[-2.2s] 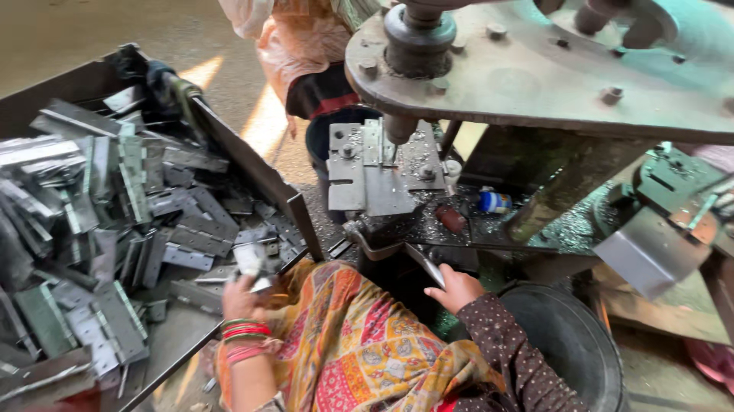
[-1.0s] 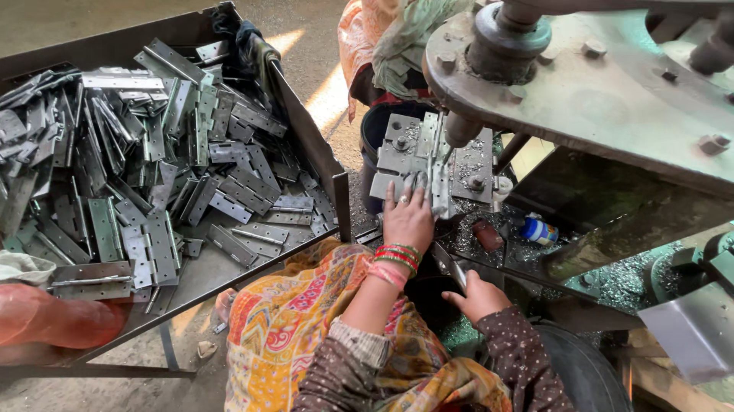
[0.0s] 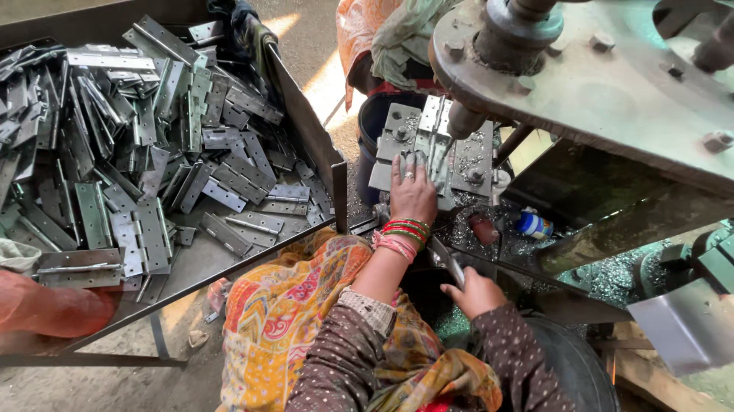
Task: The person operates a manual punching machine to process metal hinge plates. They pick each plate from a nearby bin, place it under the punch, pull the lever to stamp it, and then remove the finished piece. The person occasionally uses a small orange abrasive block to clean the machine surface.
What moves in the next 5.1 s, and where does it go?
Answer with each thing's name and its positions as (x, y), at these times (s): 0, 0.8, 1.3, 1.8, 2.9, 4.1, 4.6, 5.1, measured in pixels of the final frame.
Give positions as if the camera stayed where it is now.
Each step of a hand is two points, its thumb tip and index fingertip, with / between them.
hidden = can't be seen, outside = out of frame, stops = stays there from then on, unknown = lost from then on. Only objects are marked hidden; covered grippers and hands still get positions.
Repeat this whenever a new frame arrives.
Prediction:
steel hinge plate: (430, 159) (434, 150) (435, 136) (436, 173) (425, 177) (436, 189) stops
metal machine lever: (451, 265) (440, 288) (440, 286) (454, 265) (453, 262) hidden hidden hidden
left hand: (430, 185)/(420, 178) (430, 178)/(424, 175) (428, 167)/(425, 166) (432, 209)/(427, 203) (411, 181)/(403, 155) (430, 219)/(419, 204) (436, 216)/(421, 198) (441, 213)/(424, 191)
right hand: (444, 290)/(466, 284) (434, 303)/(453, 297) (435, 299)/(453, 298) (457, 269)/(473, 259) (461, 276)/(474, 267) unknown

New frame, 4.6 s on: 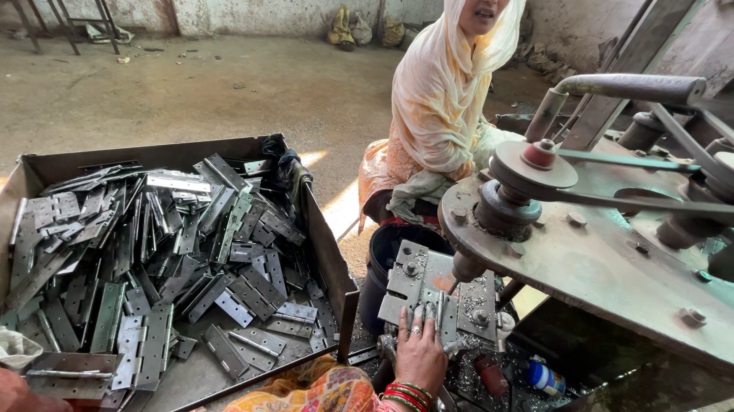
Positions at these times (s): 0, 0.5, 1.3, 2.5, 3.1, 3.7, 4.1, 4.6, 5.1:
steel hinge plate: (438, 317) (437, 320) (438, 318) (426, 333) stops
left hand: (439, 349)/(425, 327) (444, 347)/(428, 321) (441, 344)/(430, 325) outside outside outside outside outside outside

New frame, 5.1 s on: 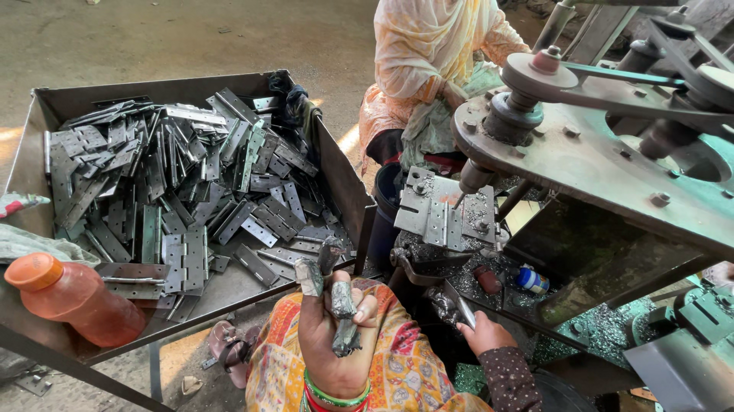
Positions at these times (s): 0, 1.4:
left hand: (306, 285)/(330, 285) (436, 266)/(432, 241)

